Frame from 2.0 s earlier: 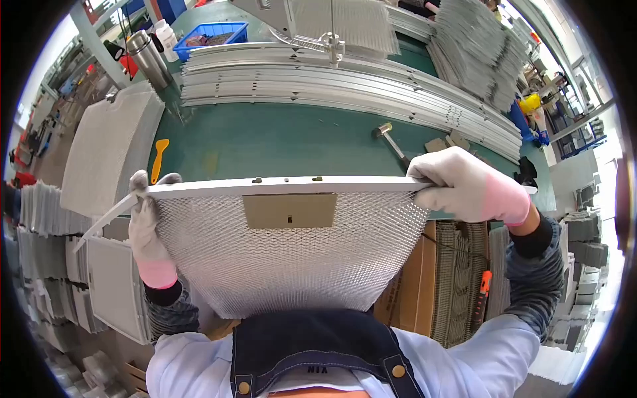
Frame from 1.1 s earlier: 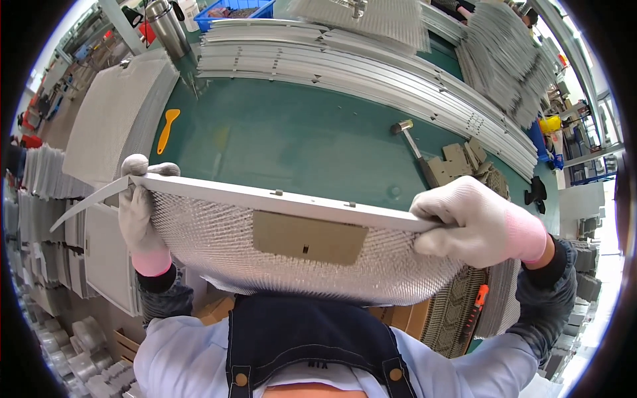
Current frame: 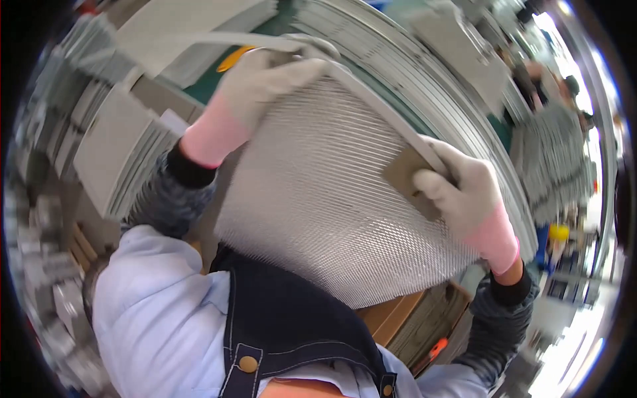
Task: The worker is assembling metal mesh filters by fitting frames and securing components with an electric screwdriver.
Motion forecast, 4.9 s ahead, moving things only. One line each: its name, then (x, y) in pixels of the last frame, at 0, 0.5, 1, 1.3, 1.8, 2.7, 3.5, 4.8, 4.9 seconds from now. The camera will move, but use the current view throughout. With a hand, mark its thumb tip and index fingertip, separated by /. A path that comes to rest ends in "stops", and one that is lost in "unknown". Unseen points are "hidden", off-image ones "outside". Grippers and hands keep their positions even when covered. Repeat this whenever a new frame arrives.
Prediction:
metal mesh filter with aluminium frame: (333, 189) (343, 205) (345, 197) (340, 195) (332, 202) (366, 38) (306, 178) (317, 183) (321, 182)
left hand: (312, 73)/(317, 66) (363, 100)/(357, 79) (241, 240)/(253, 223) (255, 170)/(269, 167) (254, 169)/(264, 171) (284, 102)/(295, 114) (375, 143)/(375, 129) (361, 146)/(335, 119) (364, 149)/(341, 123)
right hand: (421, 176)/(415, 144) (455, 181)/(453, 146) (415, 150)/(410, 135) (429, 176)/(427, 174) (374, 265)/(365, 257) (462, 91)/(451, 91) (402, 173)/(394, 161) (402, 175)/(388, 160) (414, 180)/(396, 152)

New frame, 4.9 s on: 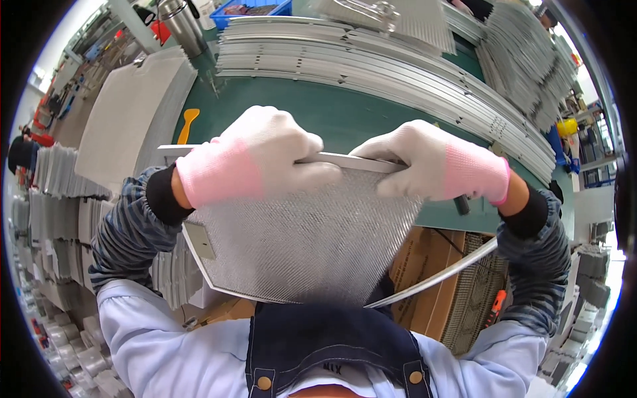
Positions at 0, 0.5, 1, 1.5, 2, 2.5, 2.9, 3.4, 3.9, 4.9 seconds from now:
metal mesh filter with aluminium frame: (299, 229) (304, 224) (294, 230) (327, 191) (303, 123) (343, 128) (296, 228) (307, 218) (305, 226) (305, 228)
left hand: (324, 178)/(291, 164) (337, 163)/(326, 152) (344, 163)/(325, 148) (276, 280)/(303, 246) (199, 167)/(195, 146) (218, 130)/(228, 121) (212, 163)/(207, 109) (234, 143)/(260, 95) (236, 93)/(260, 82) (190, 172)/(187, 90)
right hand: (386, 182)/(358, 161) (381, 173)/(361, 155) (373, 181)/(346, 155) (415, 174)/(407, 163) (467, 143)/(460, 94) (483, 134)/(473, 109) (438, 154)/(429, 150) (488, 142)/(469, 117) (474, 148)/(456, 129) (472, 138)/(435, 132)

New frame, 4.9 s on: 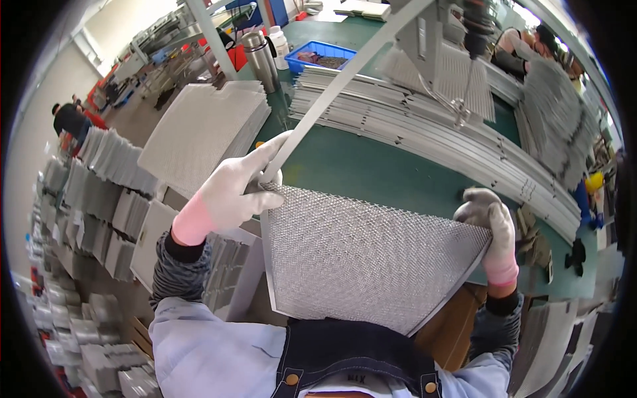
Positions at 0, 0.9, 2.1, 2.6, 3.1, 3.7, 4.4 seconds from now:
metal mesh filter with aluminium frame: (363, 259) (345, 266) (349, 264) (345, 263) (352, 258) (362, 267) (365, 263)
left hand: (277, 198)/(284, 131) (282, 217)/(313, 188) (288, 190)/(294, 193) (278, 197)/(285, 194) (271, 190)/(274, 186) (261, 211)/(304, 177) (327, 213)/(370, 193)
right hand: (495, 202)/(469, 196) (480, 199)/(453, 189) (500, 206)/(475, 189) (493, 206)/(472, 191) (487, 202)/(468, 192) (504, 209)/(469, 172) (486, 200)/(461, 197)

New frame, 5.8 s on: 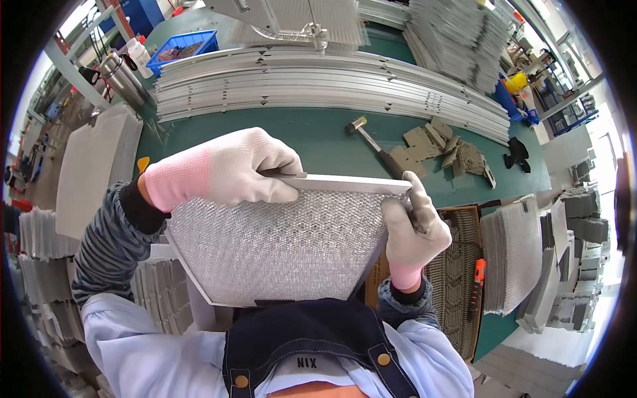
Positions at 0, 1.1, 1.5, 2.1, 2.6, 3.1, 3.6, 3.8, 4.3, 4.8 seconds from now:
metal mesh filter with aluminium frame: (279, 244) (268, 200) (217, 125) (209, 96) (174, 96) (184, 87) (186, 90) (172, 101) (163, 104) (173, 98)
small mallet with black handle: (378, 150) (378, 150) (378, 150) (378, 150) (377, 145) outside outside (368, 63) (366, 152) (366, 152)
left hand: (283, 200)/(286, 189) (201, 247)/(211, 259) (85, 117)/(87, 109) (264, 95)/(254, 38) (284, 70)/(264, 51) (292, 52)/(273, 40) (301, 57)/(276, 44) (295, 61)/(268, 46) (284, 80)/(262, 53) (293, 71)/(261, 63)
right hand: (382, 195)/(413, 163) (364, 101)/(342, 101) (366, 65)/(365, 68) (332, 99)/(321, 84) (364, 134)/(363, 125) outside outside (372, 78)/(357, 65) outside unknown

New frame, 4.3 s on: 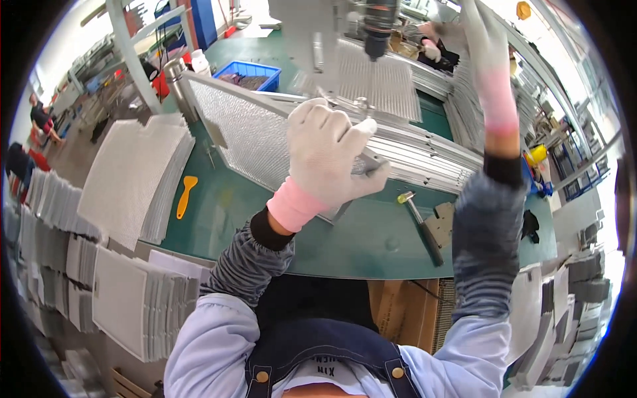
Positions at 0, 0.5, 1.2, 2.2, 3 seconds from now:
metal mesh filter with aluminium frame: (269, 144) (277, 141) (276, 135) (278, 136) (275, 129)
electric screwdriver with screw feeder: (379, 22) (464, 2) outside outside outside
left hand: (382, 162)/(376, 137) (391, 157)/(372, 144) (389, 156)/(391, 120) (401, 156)/(390, 135) (398, 160)/(399, 133)

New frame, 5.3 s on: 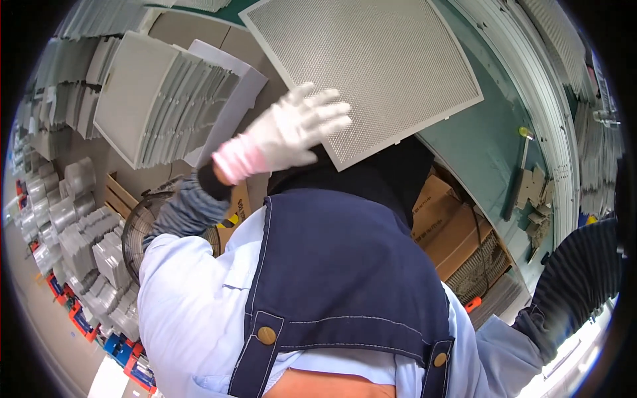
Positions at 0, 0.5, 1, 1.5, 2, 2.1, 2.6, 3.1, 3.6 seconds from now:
metal mesh filter with aluminium frame: (363, 65) (375, 67) outside (330, 91) (342, 95) (340, 95) (338, 94) (554, 162) (454, 137)
small mallet with black handle: (519, 173) (519, 173) (519, 173) (518, 164) (483, 68) (482, 65) (495, 90) (515, 109) (541, 140)
left hand: (312, 147)/(349, 114) outside unknown

